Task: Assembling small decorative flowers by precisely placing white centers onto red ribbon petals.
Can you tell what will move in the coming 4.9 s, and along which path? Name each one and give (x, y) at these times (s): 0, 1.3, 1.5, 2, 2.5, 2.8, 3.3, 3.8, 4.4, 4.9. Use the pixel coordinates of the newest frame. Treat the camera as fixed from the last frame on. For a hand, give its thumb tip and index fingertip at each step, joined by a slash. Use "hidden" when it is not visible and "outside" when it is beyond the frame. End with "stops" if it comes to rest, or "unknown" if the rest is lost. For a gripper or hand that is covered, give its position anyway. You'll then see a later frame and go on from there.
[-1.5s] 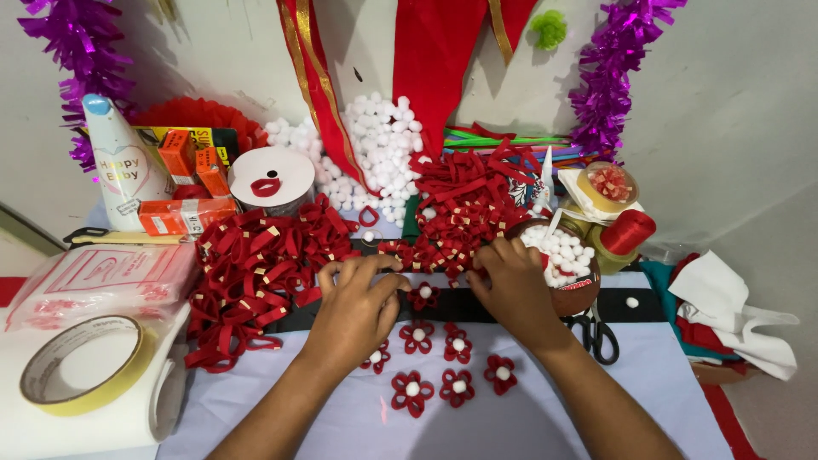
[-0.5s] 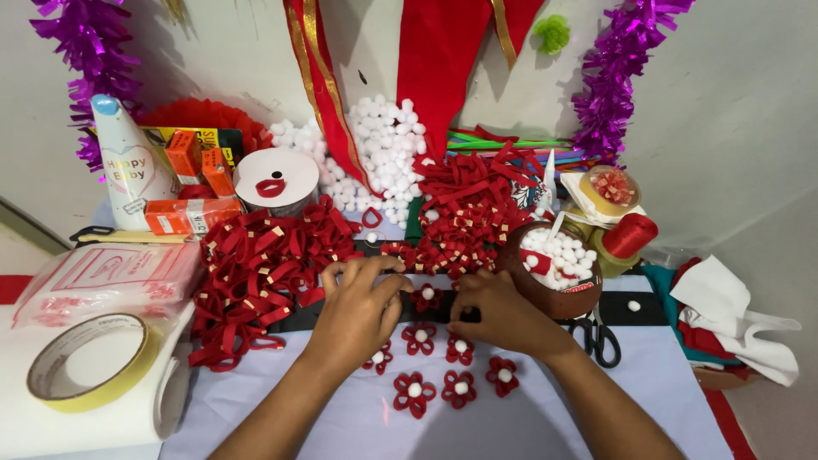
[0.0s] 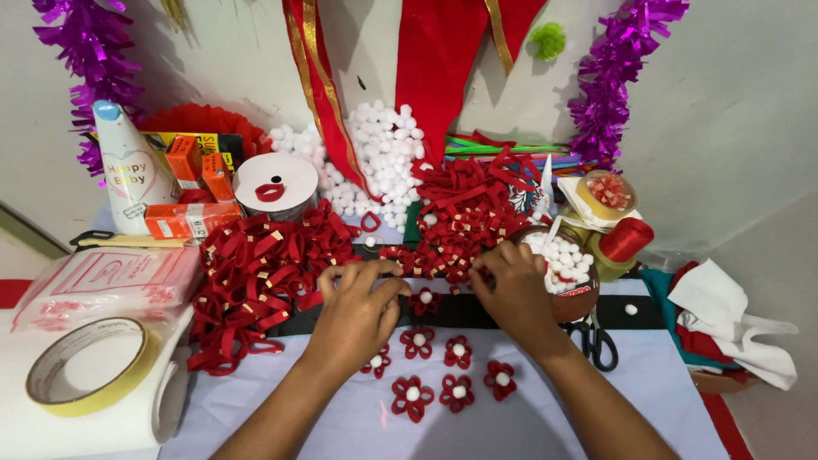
left hand: (391, 300)/(405, 296) (377, 284)/(391, 275) (380, 287)/(395, 280) (385, 292)/(397, 285) stops
right hand: (470, 274)/(478, 272) (494, 258)/(485, 257) (475, 273)/(475, 269) (463, 269)/(481, 273) (463, 267)/(467, 264) (458, 273)/(465, 266) (461, 286)/(453, 275) (461, 290)/(460, 283) (462, 304)/(468, 305) (464, 285)/(476, 291)

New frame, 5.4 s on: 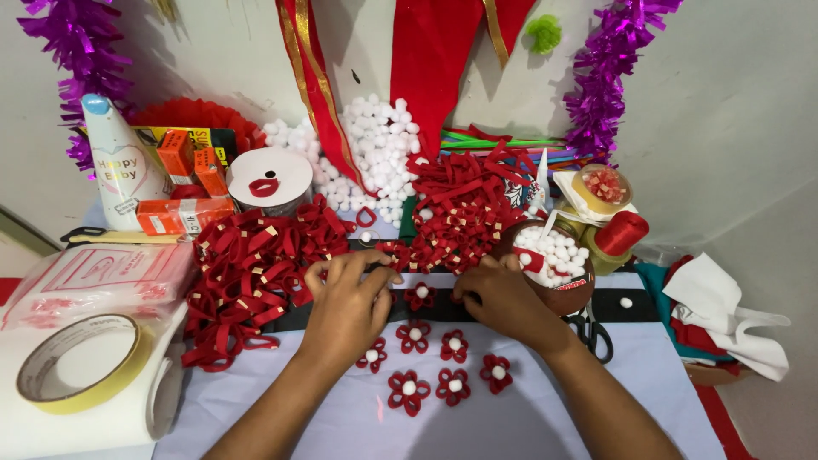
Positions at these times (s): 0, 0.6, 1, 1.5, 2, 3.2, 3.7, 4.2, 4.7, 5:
small red ribbon loop petal: hidden hidden hidden hidden hidden hidden hidden (481, 251) (477, 281) (475, 300)
right hand: (464, 303)/(461, 303) (459, 304)/(464, 302) (459, 295)/(461, 286) (478, 257)/(480, 248) (475, 259)/(479, 252) (472, 253)/(474, 249) (465, 258)/(466, 251) (474, 251)/(475, 249) (484, 298)/(491, 303) (486, 299)/(487, 306)

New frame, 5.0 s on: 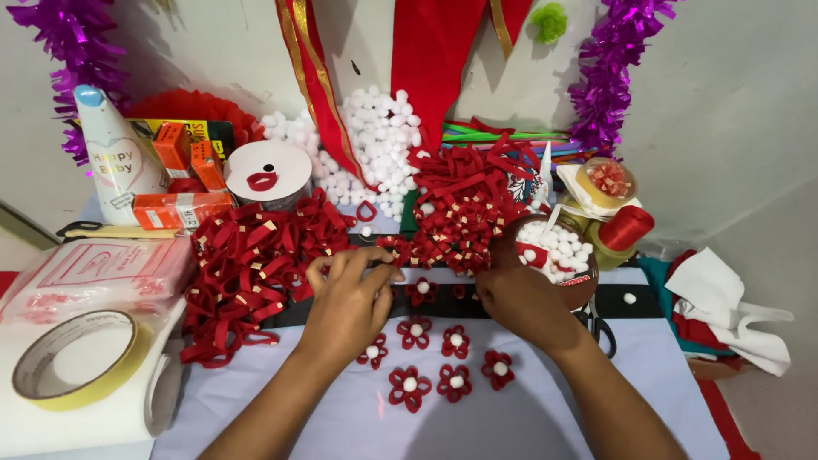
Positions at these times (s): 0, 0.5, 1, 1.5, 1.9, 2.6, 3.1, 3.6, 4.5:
small red ribbon loop petal: hidden hidden hidden hidden (490, 254) (433, 301) (430, 303) (432, 296) (426, 297)
left hand: (384, 288)/(396, 282) (384, 288)/(397, 283) (384, 288)/(397, 284) (385, 288)/(396, 284) (386, 286)/(399, 283) (428, 312)/(430, 294) (425, 310)/(423, 301) (422, 304)/(419, 294) (417, 299)/(413, 295)
right hand: (488, 294)/(488, 301) (477, 299)/(477, 302) (492, 248)/(492, 244) (476, 268)/(476, 250) (481, 250)/(493, 250) (442, 300)/(437, 296) (434, 311)/(430, 301) stops

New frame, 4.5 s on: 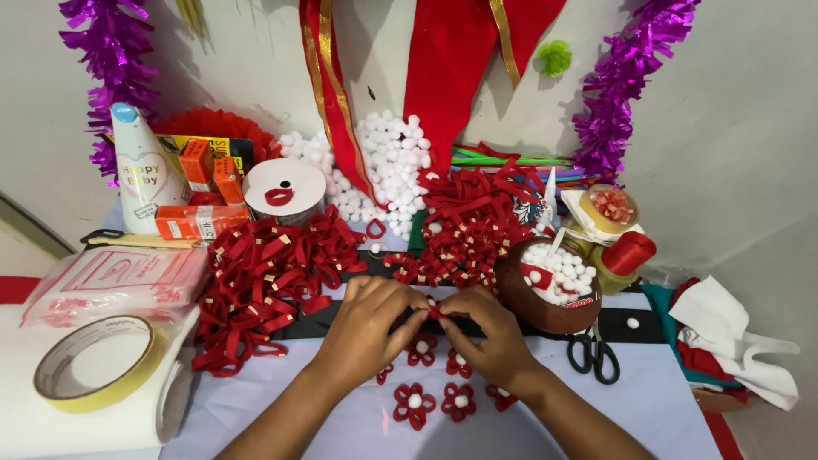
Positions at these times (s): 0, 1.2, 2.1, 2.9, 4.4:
small red ribbon loop petal: (435, 310) (477, 324) stops
left hand: (425, 314)/(421, 309) (412, 304)/(421, 301) stops
right hand: (444, 321)/(441, 313) (483, 328)/(479, 331) (477, 322)/(477, 327) (494, 255)/(499, 257) (492, 271)/(498, 273)

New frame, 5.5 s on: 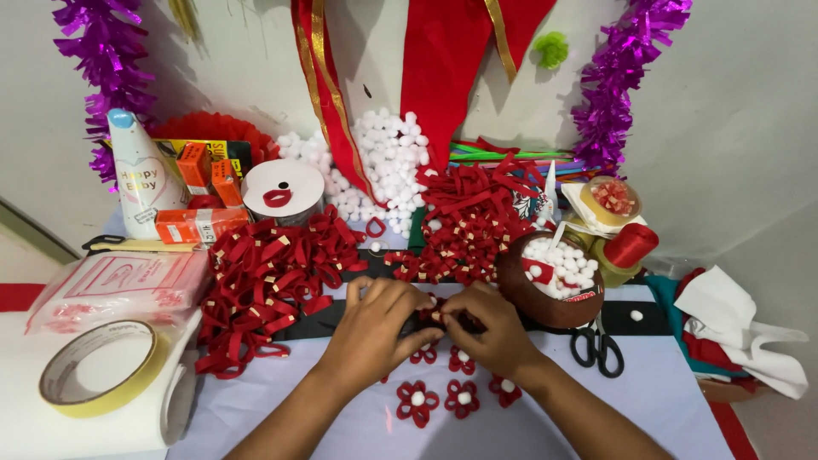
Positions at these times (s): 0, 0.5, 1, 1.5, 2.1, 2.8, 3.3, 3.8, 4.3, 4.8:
small red ribbon loop petal: (436, 317) (435, 321) (428, 318) (429, 320) (457, 315) stops
left hand: (440, 335)/(430, 304) (438, 325)/(433, 307) (437, 323)/(437, 301) (440, 330)/(437, 312) (421, 307)/(418, 285) (414, 305)/(415, 290) (413, 305)/(419, 292) stops
right hand: (444, 318)/(444, 314) (441, 323)/(446, 331) (453, 315)/(449, 317) (441, 321)/(438, 317) (461, 314)/(459, 320) (461, 318)/(462, 321) (491, 273)/(482, 284) (460, 320)/(455, 318) (464, 318)/(460, 319) (509, 257)/(500, 251)

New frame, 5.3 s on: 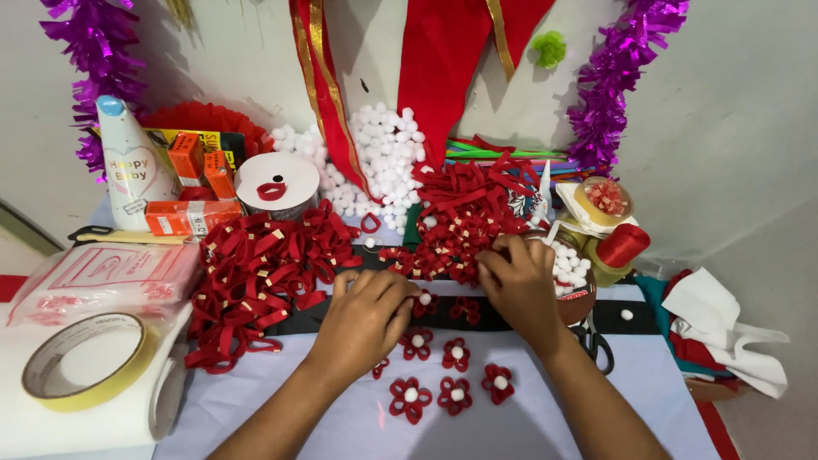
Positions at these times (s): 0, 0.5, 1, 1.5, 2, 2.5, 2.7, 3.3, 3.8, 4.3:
small red ribbon loop petal: hidden hidden hidden hidden (481, 259) (436, 308) (437, 310) (457, 329) stops
left hand: (409, 302)/(415, 293) (408, 304)/(418, 294) (408, 303)/(417, 293) (408, 303)/(412, 295) (411, 307)/(413, 300) (433, 320)/(433, 295) (421, 313)/(426, 285) (409, 305)/(415, 297) (407, 304)/(413, 295) (406, 306)/(410, 302)
right hand: (482, 262)/(482, 257) (486, 265)/(483, 260) (499, 263)/(482, 261) (487, 281)/(481, 280) (485, 262)/(482, 261) (445, 313)/(438, 307) (443, 316)/(442, 314) (449, 332)/(465, 334) (455, 322)/(477, 334) (462, 332)/(471, 333)

